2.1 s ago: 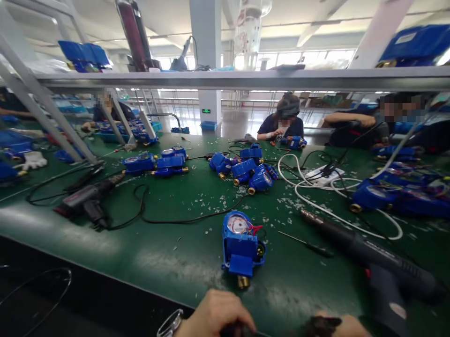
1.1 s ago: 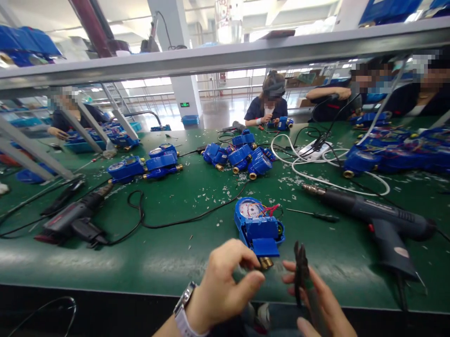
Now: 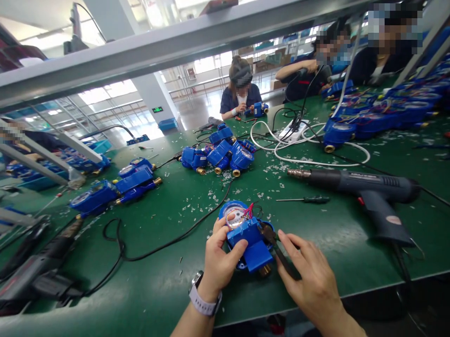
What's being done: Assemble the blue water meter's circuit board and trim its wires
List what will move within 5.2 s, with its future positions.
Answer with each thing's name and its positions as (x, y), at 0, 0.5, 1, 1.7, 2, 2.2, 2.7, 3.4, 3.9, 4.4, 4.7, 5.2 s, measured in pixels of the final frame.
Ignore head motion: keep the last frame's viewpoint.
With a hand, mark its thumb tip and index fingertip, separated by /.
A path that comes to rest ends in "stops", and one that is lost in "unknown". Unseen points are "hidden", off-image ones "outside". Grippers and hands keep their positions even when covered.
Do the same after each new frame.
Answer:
dark-handled cutting pliers: (277, 247) (282, 246) (280, 250) (288, 248) (272, 245) (270, 239) (267, 237) (269, 235) (269, 231) (271, 233) (266, 231) (274, 219)
right hand: (282, 253)/(279, 232) (285, 256)/(276, 233) (289, 259)/(278, 234) (297, 254)/(285, 232) (299, 249)/(272, 234) (302, 245)/(268, 229) (301, 240)/(264, 227) (296, 238)/(264, 225) (295, 231)/(261, 221) (292, 235)/(267, 219) (293, 225)/(259, 217) (276, 228)/(263, 209)

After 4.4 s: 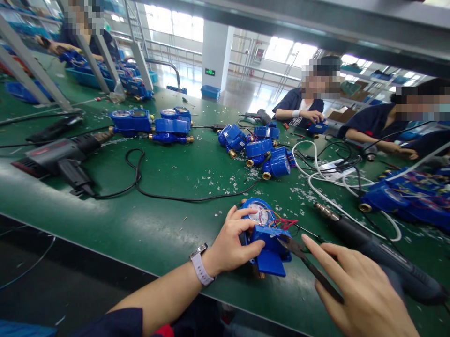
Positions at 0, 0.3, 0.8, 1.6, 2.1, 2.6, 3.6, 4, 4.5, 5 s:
dark-handled cutting pliers: (299, 252) (296, 247) (312, 243) (293, 243) (290, 240) (289, 239) (296, 239) (304, 244) (295, 245) (343, 233)
left hand: (261, 243)/(256, 239) (262, 243)/(257, 239) (262, 244)/(258, 238) (262, 247)/(267, 230) (262, 246)/(268, 226) (260, 244)/(267, 225) stops
right hand: (322, 267)/(303, 238) (326, 258)/(298, 232) (310, 252)/(303, 227) (320, 256)/(292, 230) (303, 251)/(287, 227) (318, 242)/(289, 225) (304, 245)/(287, 227) (323, 248)/(301, 222) (324, 255)/(295, 226) (340, 248)/(322, 213)

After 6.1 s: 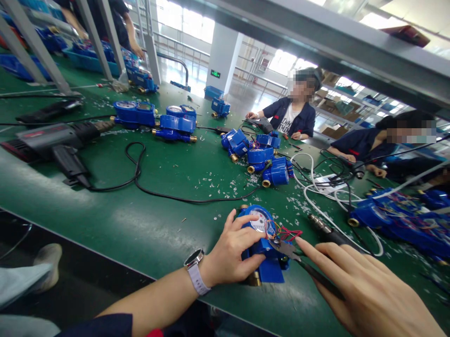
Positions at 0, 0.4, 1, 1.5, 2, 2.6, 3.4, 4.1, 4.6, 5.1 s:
dark-handled cutting pliers: (297, 257) (299, 258) (359, 254) (297, 264) (294, 260) (291, 260) (291, 260) (295, 256) (297, 251) (300, 256)
left hand: (261, 255)/(268, 241) (260, 251)/(270, 236) (262, 250)/(266, 222) (265, 242)/(265, 242) (266, 239)/(265, 237) (265, 236)/(258, 237) (263, 249)/(256, 233) (265, 244)/(272, 226) (269, 243)/(274, 225) (274, 275)/(281, 229)
right hand: (324, 268)/(297, 241) (312, 272)/(298, 243) (351, 269)/(343, 237) (309, 278)/(302, 245) (299, 270)/(295, 241) (297, 267)/(293, 240) (301, 266)/(295, 240) (306, 264)/(301, 239) (311, 261)/(301, 238) (304, 265)/(298, 242)

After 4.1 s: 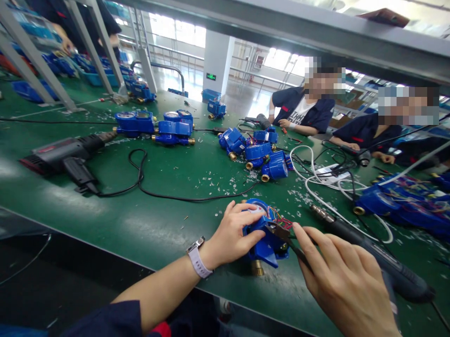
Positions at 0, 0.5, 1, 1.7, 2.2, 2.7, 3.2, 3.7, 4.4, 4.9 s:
dark-handled cutting pliers: (290, 242) (292, 238) (296, 242) (291, 237) (344, 273) (318, 299) (312, 290) (305, 272) (302, 261) (303, 260)
left hand: (263, 233)/(268, 216) (266, 233)/(271, 215) (273, 262)/(277, 218) (273, 260)/(273, 222) (267, 260)/(266, 218) (258, 242)/(266, 224) (258, 237)/(261, 218) (275, 241)/(269, 234) (270, 240)/(269, 234) (269, 238)/(267, 233)
right hand: (302, 249)/(295, 225) (306, 245)/(295, 225) (300, 250)/(293, 229) (305, 245)/(293, 226) (336, 287)/(330, 253) (318, 312)/(322, 283) (308, 300)/(312, 279) (308, 281)/(309, 259) (328, 281)/(305, 249) (334, 285)/(306, 250)

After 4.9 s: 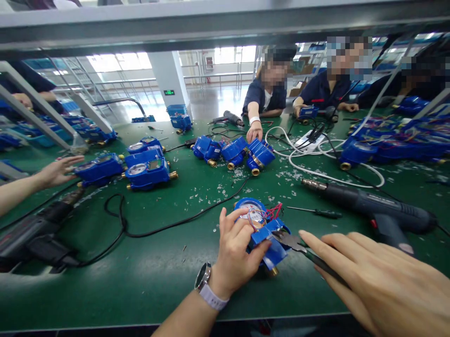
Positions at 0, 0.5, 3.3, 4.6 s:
dark-handled cutting pliers: (304, 250) (302, 250) (332, 303) (313, 266)
left hand: (267, 238)/(263, 233) (267, 238)/(263, 236) (246, 239)/(239, 219) (267, 246)/(257, 242)
right hand: (341, 264)/(303, 238) (333, 261)/(302, 234) (361, 325)/(334, 333) (321, 280)/(320, 258)

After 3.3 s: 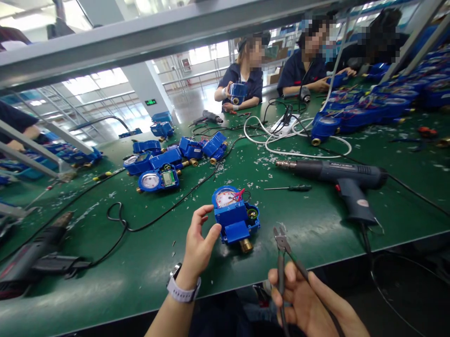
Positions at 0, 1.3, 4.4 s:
dark-handled cutting pliers: (287, 257) (275, 233) (268, 206)
left hand: (218, 222)/(213, 207) (233, 224)/(228, 223) (230, 218)/(230, 207)
right hand: (307, 268)/(287, 279) (283, 242)/(279, 224) (275, 222)/(267, 195)

